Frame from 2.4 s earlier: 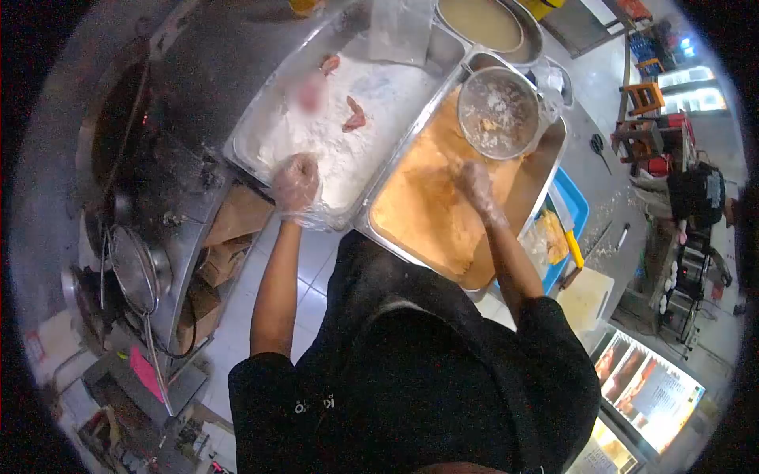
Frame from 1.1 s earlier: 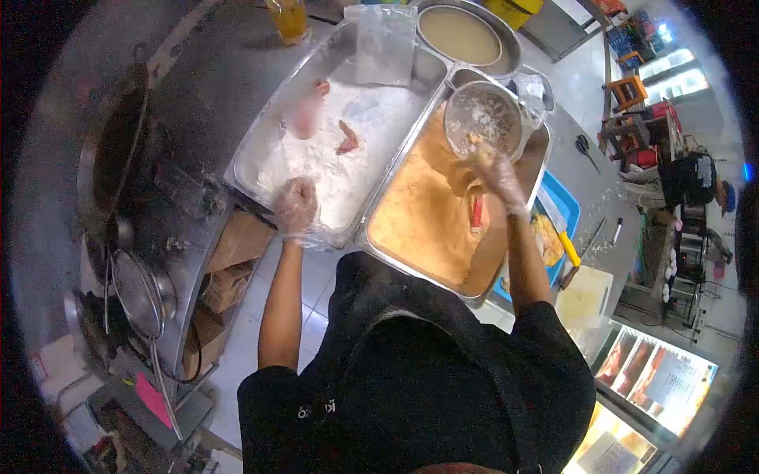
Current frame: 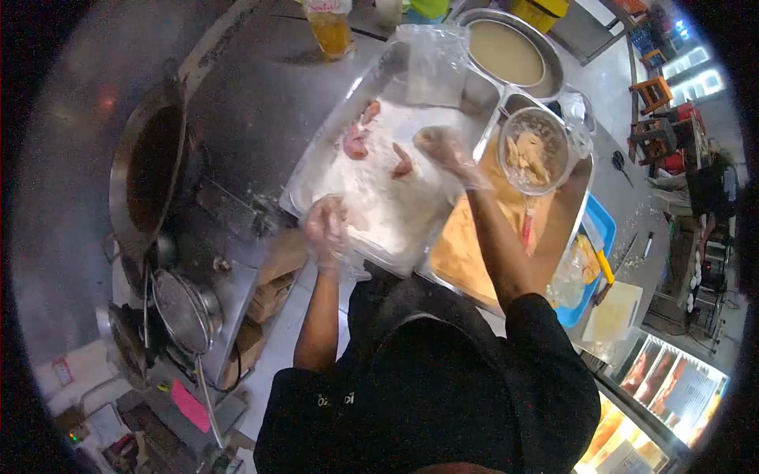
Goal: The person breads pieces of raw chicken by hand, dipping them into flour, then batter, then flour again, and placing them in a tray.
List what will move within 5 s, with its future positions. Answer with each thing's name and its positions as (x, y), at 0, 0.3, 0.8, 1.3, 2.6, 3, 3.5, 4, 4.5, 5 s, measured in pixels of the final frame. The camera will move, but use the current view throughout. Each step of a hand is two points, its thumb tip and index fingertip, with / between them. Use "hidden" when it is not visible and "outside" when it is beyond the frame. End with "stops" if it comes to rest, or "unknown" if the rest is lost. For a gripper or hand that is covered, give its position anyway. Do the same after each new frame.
raw chicken pieces: (357, 140) (357, 140) (354, 139) (343, 177) (343, 178) (362, 190) (396, 193) (378, 191) (362, 204) (358, 202)
left hand: (332, 201)/(338, 200) (285, 178)/(290, 179) (296, 180)/(299, 181) (333, 198)/(335, 190) (317, 117)/(312, 105) (308, 165)/(305, 166) (315, 166)/(313, 168) stops
right hand: (422, 142)/(430, 145) (404, 155)/(403, 155) (346, 137)/(350, 132) (340, 178)/(343, 167) (338, 189)/(349, 175) (361, 192)/(359, 183) (391, 192)/(390, 187) (370, 203)/(367, 189) (354, 207)/(358, 195) (343, 207)/(350, 194)

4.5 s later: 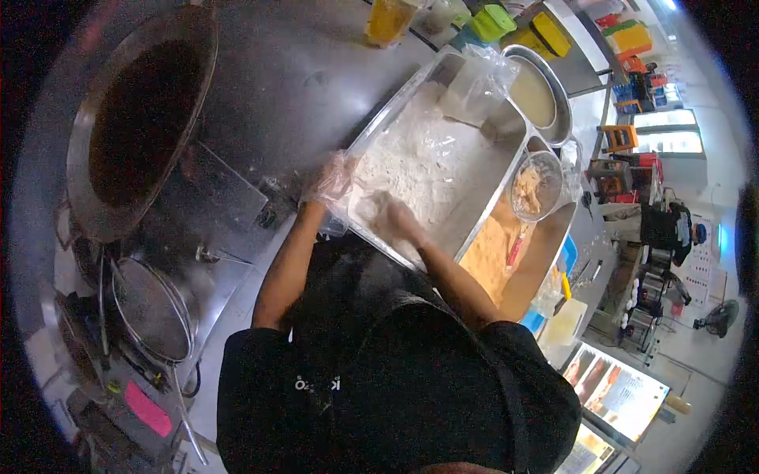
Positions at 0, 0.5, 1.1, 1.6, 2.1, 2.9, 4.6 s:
raw chicken pieces: (382, 206) (380, 204) (395, 189) (401, 193) (396, 209) (410, 181) (368, 196)
right hand: (377, 209)/(380, 196) (368, 207)/(373, 194) (382, 196)/(390, 194) (391, 199)/(391, 191) (391, 210)/(390, 205) (402, 178)/(397, 170) (364, 202)/(367, 200)

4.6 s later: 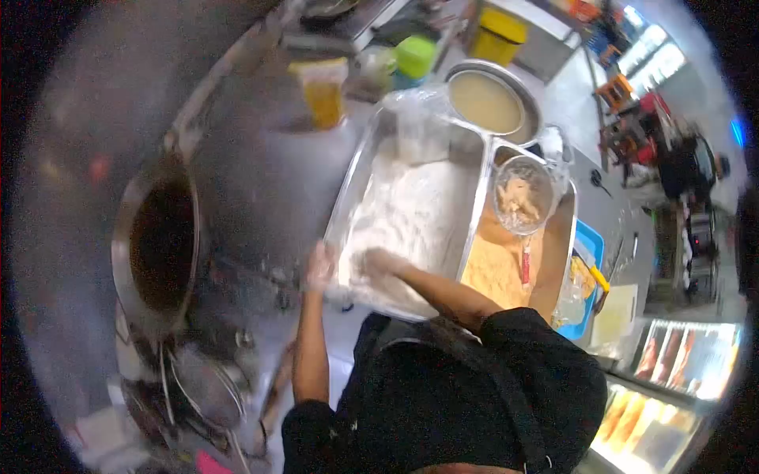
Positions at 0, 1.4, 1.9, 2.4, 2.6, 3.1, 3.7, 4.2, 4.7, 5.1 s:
raw chicken pieces: (365, 263) (463, 145) (503, 119) (358, 219) (364, 224) (371, 251) (496, 125) (499, 122) stops
right hand: (363, 269)/(366, 266) (473, 155)/(464, 152) (510, 112)/(508, 109) (364, 226)/(360, 220) (366, 227)/(361, 225) (374, 259)/(376, 255) (496, 117)/(493, 119) (511, 98)/(515, 98) (515, 112)/(518, 116) (525, 88)/(527, 91)

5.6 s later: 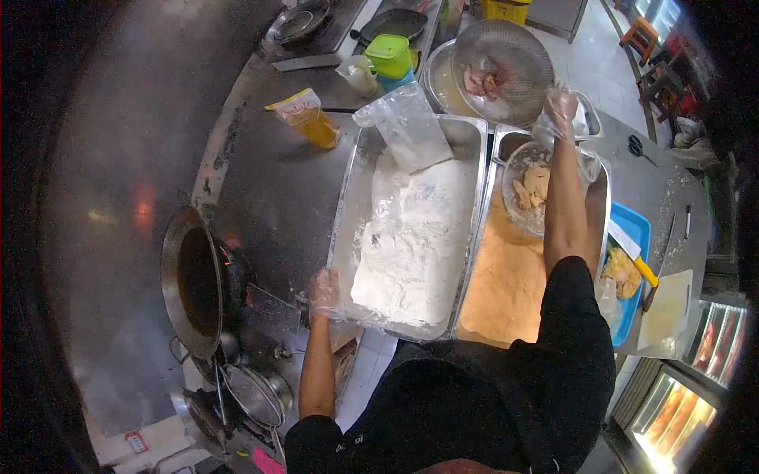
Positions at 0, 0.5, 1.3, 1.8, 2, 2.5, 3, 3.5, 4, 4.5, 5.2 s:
raw chicken pieces: (484, 82) (483, 76) (436, 142) (388, 293) (388, 293) (388, 293) (388, 293) (401, 229) (405, 263) (375, 298) (384, 278)
round metal mesh colander: (502, 71) (500, 67) (470, 123) (483, 68) (515, 64) (482, 92) stops
left hand: (336, 273)/(328, 276) (334, 275)/(330, 269) (339, 276)/(335, 263) (333, 274)/(327, 264) (334, 280)/(327, 265) (337, 276)/(329, 264) (335, 271)/(336, 268) (332, 267)/(336, 264) (328, 270)/(331, 270) (327, 269)/(332, 269) (337, 271)/(331, 259)
right hand: (546, 89)/(553, 89) (549, 90)/(553, 88) (545, 148)/(546, 139) (548, 106)/(550, 97) (543, 88)/(551, 95) (429, 303)/(420, 295) (412, 313)/(407, 313) (419, 220)/(419, 215) (427, 250)/(426, 248) (399, 282)/(401, 279) (413, 269)/(413, 262)

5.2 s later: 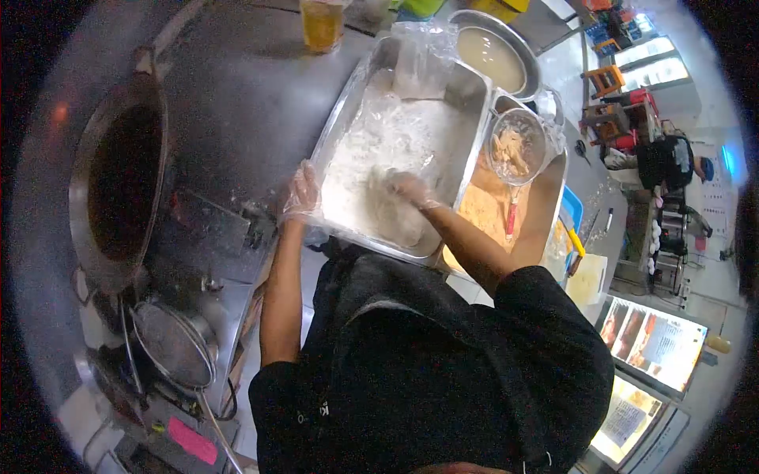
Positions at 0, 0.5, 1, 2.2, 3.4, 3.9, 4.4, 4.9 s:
raw chicken pieces: (389, 181) (377, 161) (388, 205) (356, 175) (371, 184) (368, 191) (367, 178) (337, 192)
right hand: (388, 190)/(387, 183) (363, 164)/(367, 152) (384, 208)/(387, 202) (355, 185)/(355, 174) (369, 187)/(365, 186) (364, 197)/(361, 191) (356, 179)/(355, 175) (336, 204)/(332, 192)

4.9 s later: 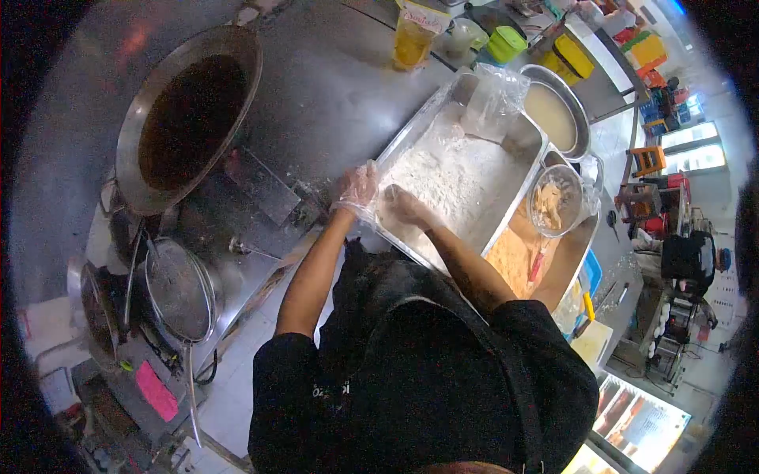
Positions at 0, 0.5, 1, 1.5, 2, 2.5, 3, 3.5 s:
raw chicken pieces: (391, 197) (407, 198) (433, 188) (453, 194) (565, 195) (559, 206) stops
raw chicken wing piece: hidden hidden hidden hidden hidden (439, 231) (434, 217) (542, 201)
right hand: (385, 208)/(384, 197) (404, 203)/(402, 201) (433, 188)/(431, 182) (454, 188)/(450, 187) (562, 191)/(564, 191) (564, 211)/(565, 208) (429, 222)/(430, 217) (535, 208)/(536, 201)

